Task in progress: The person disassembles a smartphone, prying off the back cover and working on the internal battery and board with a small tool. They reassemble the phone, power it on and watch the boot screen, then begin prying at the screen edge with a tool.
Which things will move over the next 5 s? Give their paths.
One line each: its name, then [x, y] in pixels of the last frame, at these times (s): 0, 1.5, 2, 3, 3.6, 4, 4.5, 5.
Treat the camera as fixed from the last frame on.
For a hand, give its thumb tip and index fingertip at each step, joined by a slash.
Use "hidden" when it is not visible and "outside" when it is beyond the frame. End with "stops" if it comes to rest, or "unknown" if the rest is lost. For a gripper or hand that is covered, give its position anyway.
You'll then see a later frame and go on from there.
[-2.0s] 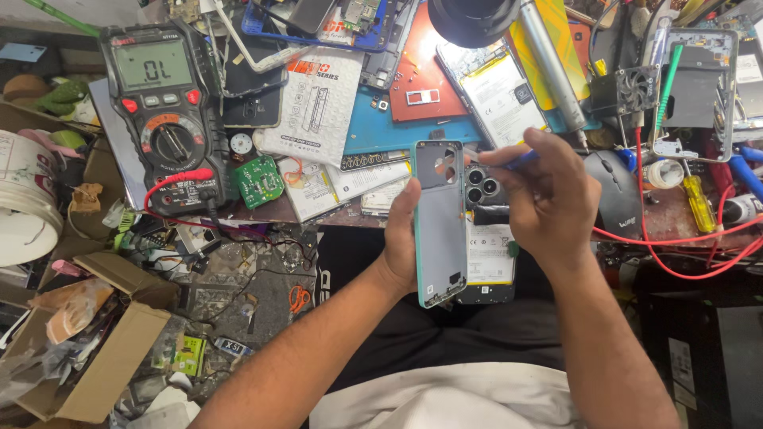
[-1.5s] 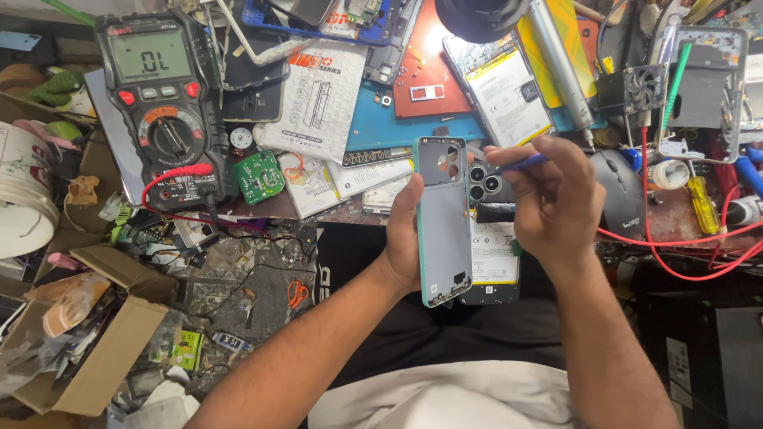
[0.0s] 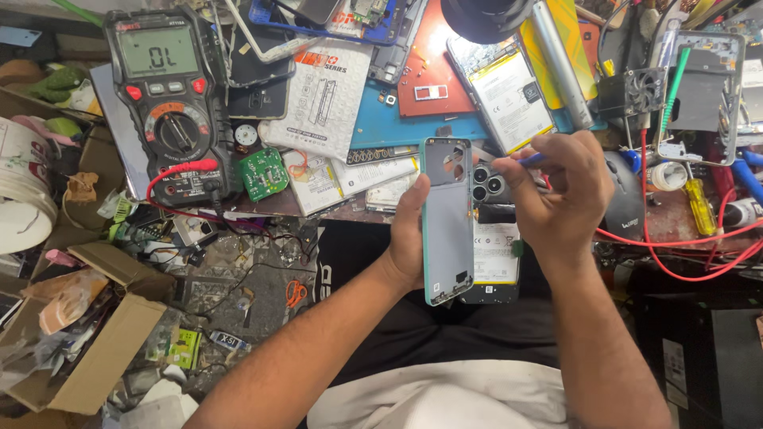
teal phone back cover: [448, 220] [427, 221] [424, 227] [379, 225] [345, 259] [363, 263] [405, 294] [456, 287]
opened smartphone body: [492, 236] [491, 238] [481, 247] [451, 253] [420, 261] [429, 269] [479, 281] [491, 276]
small blue pry tool: [532, 160] [573, 30] [572, 49] stops
black motherboard cover with camera lenses: [491, 185] [488, 182] [487, 189] [457, 190] [408, 205] [422, 213] [475, 227] hidden
left hand: [419, 177]/[473, 166] [385, 164]/[458, 158] [395, 167]/[460, 164] [336, 150]/[406, 152] [288, 213]/[352, 179] [313, 219]/[383, 193] [358, 254]/[433, 217] [409, 229]/[493, 210]
right hand: [504, 161]/[540, 140] [570, 32]/outside [565, 183]/[529, 156] [505, 194]/[486, 171] [468, 171]/[465, 128] [485, 171]/[487, 133] [498, 303]/[483, 265] [531, 336]/[524, 284]

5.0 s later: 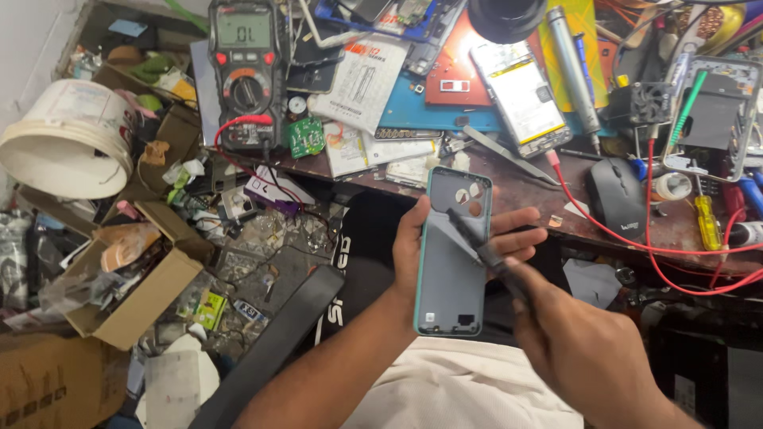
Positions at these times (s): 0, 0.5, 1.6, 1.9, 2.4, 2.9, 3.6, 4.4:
teal phone back cover: [453, 254] [454, 254] [470, 285] [469, 281] [453, 196] [444, 152] [474, 118] [427, 145]
opened smartphone body: [489, 256] [500, 271] [573, 296] [563, 284] [549, 168] [514, 136] [517, 130] [507, 124]
black motherboard cover with camera lenses: hidden hidden [564, 242] [561, 233] [552, 119] [504, 97] [497, 91] [488, 85]
left hand: [419, 197]/[495, 190] [414, 202]/[494, 193] [432, 232]/[495, 219] [429, 228]/[493, 210] [407, 156]/[458, 124] [417, 113]/[446, 87] [505, 94]/[437, 75] [394, 123]/[421, 82]
right hand: [519, 316]/[518, 265] [535, 305]/[524, 269] [592, 329]/[596, 285] [574, 312]/[584, 270] [554, 197]/[575, 157] [520, 166]/[539, 131] [511, 146]/[523, 108] [517, 156]/[535, 116]

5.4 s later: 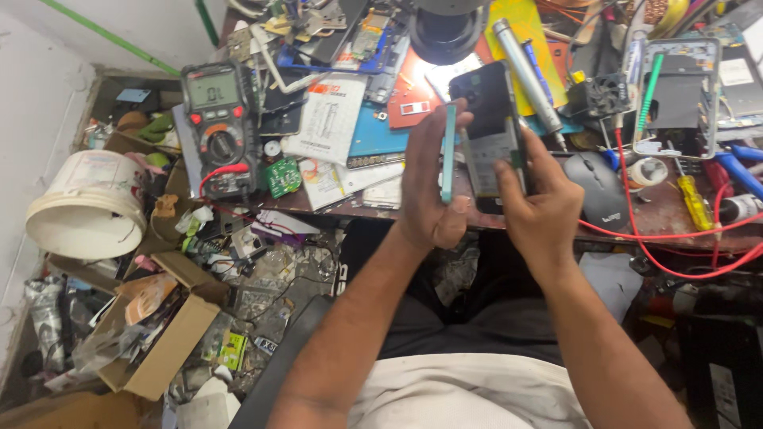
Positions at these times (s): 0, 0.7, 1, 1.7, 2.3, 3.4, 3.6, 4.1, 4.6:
teal phone back cover: [448, 153] [431, 136] [377, 281] [376, 402] [379, 399] [399, 288] [331, 141] [346, 126] [344, 167]
opened smartphone body: [491, 137] [495, 153] [488, 270] [472, 407] [486, 399] [554, 319] [537, 312] [505, 315] [460, 360]
black motherboard cover with camera lenses: [480, 91] [485, 105] [476, 222] [458, 353] [472, 343] [555, 268] [538, 259] [502, 265] [450, 307]
left hand: [463, 195]/[441, 108] [454, 176]/[439, 99] [351, 251]/[368, 191] [401, 321]/[459, 333] [395, 315]/[470, 314] [389, 251]/[390, 237] [300, 120]/[289, 103] [324, 79]/[287, 90] [393, 278]/[458, 267]
right hand: [501, 166]/[523, 128] [505, 178]/[522, 139] [508, 294]/[504, 253] outside/[487, 382] outside/[504, 387] [573, 358]/[555, 304] [555, 347]/[540, 294] [527, 353]/[519, 299] [494, 401]/[484, 345]

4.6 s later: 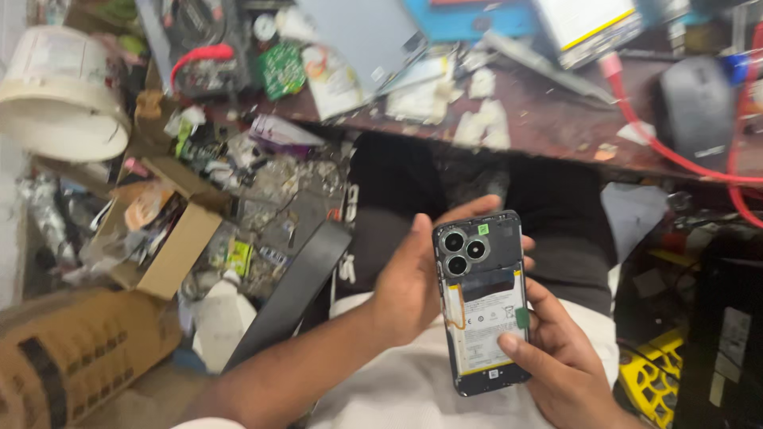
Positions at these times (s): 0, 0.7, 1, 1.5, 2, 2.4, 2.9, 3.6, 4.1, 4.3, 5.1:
opened smartphone body: [483, 302] [482, 345] [481, 346] [485, 342] [470, 340] [466, 344] [465, 340] [460, 330] [439, 281] [434, 274] [426, 253]
black motherboard cover with camera lenses: [478, 244] [486, 292] [488, 293] [495, 288] [484, 288] [508, 302] [643, 241] hidden hidden hidden hidden
left hand: [418, 211]/[497, 202] [457, 258]/[517, 254] [462, 263]/[517, 257] [472, 261]/[522, 258] [454, 257]/[510, 255] [447, 267]/[511, 267] [431, 253]/[505, 269] [424, 242]/[496, 255] [390, 212]/[463, 212] [386, 218]/[462, 212] [383, 208]/[455, 197]
right hand: [511, 341]/[505, 282] [500, 342]/[509, 264] [502, 325]/[497, 277] [506, 311]/[503, 295] [492, 307]/[501, 305] [528, 307]/[542, 312] [680, 259]/[695, 251] [672, 110]/[682, 110] [488, 277]/[503, 268] [458, 254]/[469, 242] [450, 239]/[467, 230]

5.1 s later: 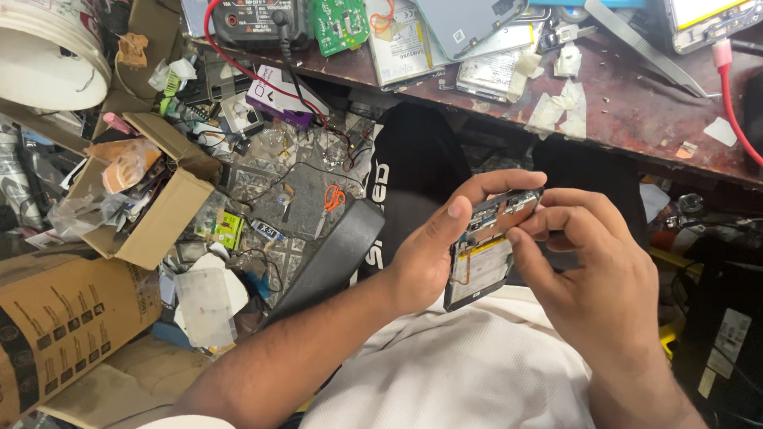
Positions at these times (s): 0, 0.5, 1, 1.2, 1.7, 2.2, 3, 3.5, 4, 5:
opened smartphone body: [489, 248] [488, 254] [487, 251] [488, 251] [491, 243] [479, 201] [470, 215] [468, 223] [485, 242] [484, 245]
left hand: [456, 196]/[528, 189] [452, 182]/[520, 191] [441, 162]/[512, 177] [444, 169]/[513, 181] [472, 200]/[532, 193] [460, 210]/[490, 164] [464, 227]/[479, 170] [445, 221]/[471, 163] [442, 208]/[508, 191] [450, 204]/[511, 191]
right hand: [511, 233]/[531, 225] [520, 240]/[533, 233] [537, 233]/[537, 173] [512, 237]/[515, 178] [495, 245]/[514, 195] [499, 230]/[527, 185] [462, 238]/[482, 218] [480, 239]/[484, 228] [477, 247]/[501, 173] [475, 248]/[498, 184]

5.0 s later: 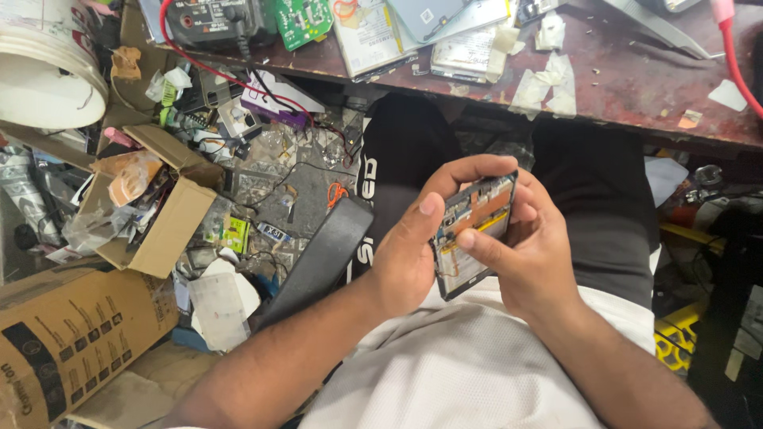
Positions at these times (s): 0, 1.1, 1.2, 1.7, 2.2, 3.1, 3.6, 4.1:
opened smartphone body: [473, 236] [478, 241] [476, 238] [440, 200] stops
left hand: [428, 196]/[498, 177] [434, 181]/[502, 181] [435, 178]/[500, 176] [407, 157]/[423, 103] [430, 164]/[421, 108] [430, 162]/[414, 108] [434, 167]/[414, 111] [435, 155]/[415, 110]
right hand: [466, 239]/[488, 171] [512, 222]/[513, 182] [508, 215]/[508, 176] [455, 245]/[466, 227] [452, 238]/[454, 227] [457, 238]/[452, 226] [454, 237]/[452, 225] [452, 229]/[450, 219]

